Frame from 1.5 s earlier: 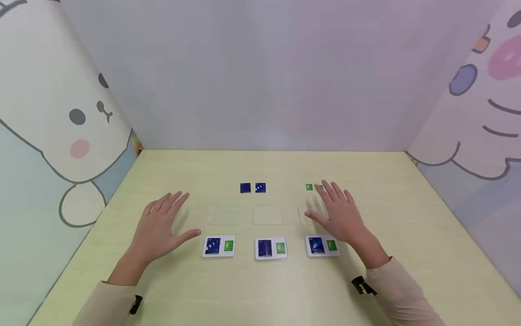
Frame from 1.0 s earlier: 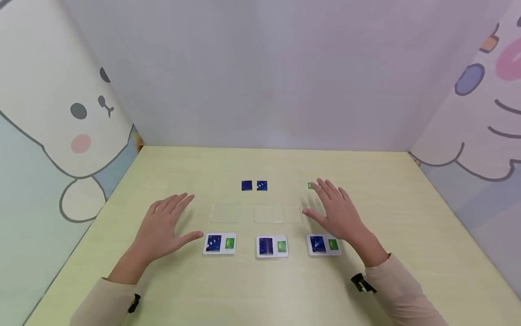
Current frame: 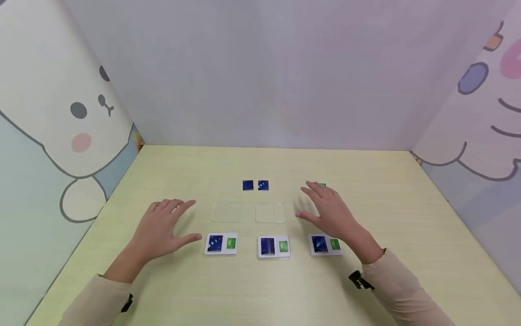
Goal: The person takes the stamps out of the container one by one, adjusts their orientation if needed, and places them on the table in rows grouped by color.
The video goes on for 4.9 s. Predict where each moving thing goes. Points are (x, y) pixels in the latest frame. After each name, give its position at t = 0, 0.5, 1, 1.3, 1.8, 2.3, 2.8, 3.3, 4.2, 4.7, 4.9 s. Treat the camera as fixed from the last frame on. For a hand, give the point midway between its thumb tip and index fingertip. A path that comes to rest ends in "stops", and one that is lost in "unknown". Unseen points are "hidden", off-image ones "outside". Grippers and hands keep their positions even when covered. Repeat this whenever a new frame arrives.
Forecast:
left hand: (194, 221) (195, 224) (195, 226) (195, 227) (195, 231) (197, 234) (198, 237) (202, 242) (208, 248) stops
right hand: (301, 203) (297, 205) (290, 207) (286, 209) (279, 212) (270, 216) (263, 220) (255, 223) (241, 229) (235, 231) (233, 232)

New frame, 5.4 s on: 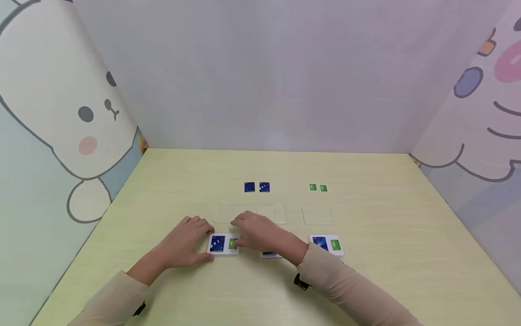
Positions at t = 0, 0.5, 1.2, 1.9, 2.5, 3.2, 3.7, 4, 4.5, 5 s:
right hand: (230, 238) (224, 241) (218, 245) (216, 247) (214, 249) (213, 251) (213, 249) (215, 247) stops

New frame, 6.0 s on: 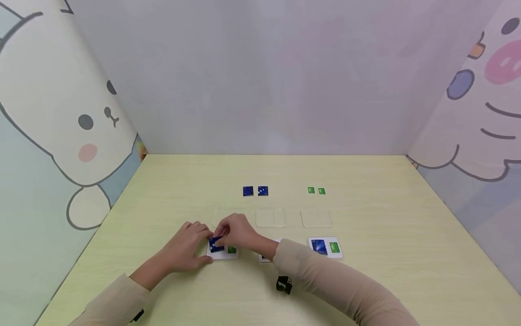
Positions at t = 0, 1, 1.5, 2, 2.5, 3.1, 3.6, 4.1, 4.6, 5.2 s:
blue stamp with white spots: (217, 244) (219, 240) (223, 237) (224, 235) (226, 232) (226, 224) (228, 220) (232, 217) (233, 215) (234, 210)
right hand: (212, 246) (216, 238) (220, 236) (222, 234) (223, 230) (224, 223) (226, 217) (230, 213) (231, 211) (232, 207)

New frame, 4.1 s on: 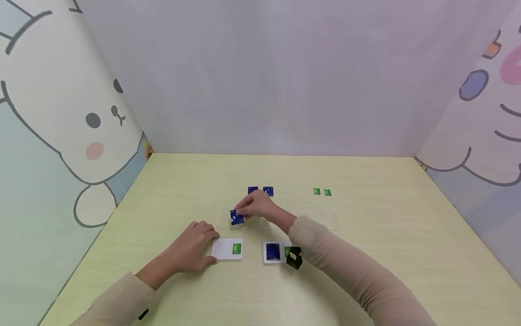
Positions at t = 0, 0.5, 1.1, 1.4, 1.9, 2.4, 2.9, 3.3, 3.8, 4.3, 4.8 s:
blue stamp with white spots: (237, 217) (238, 215) (239, 210) (239, 210) (239, 207) (239, 205) (238, 202) (240, 198) stops
right hand: (235, 214) (236, 211) (237, 207) (237, 206) (237, 204) (237, 201) (238, 198) (240, 195) stops

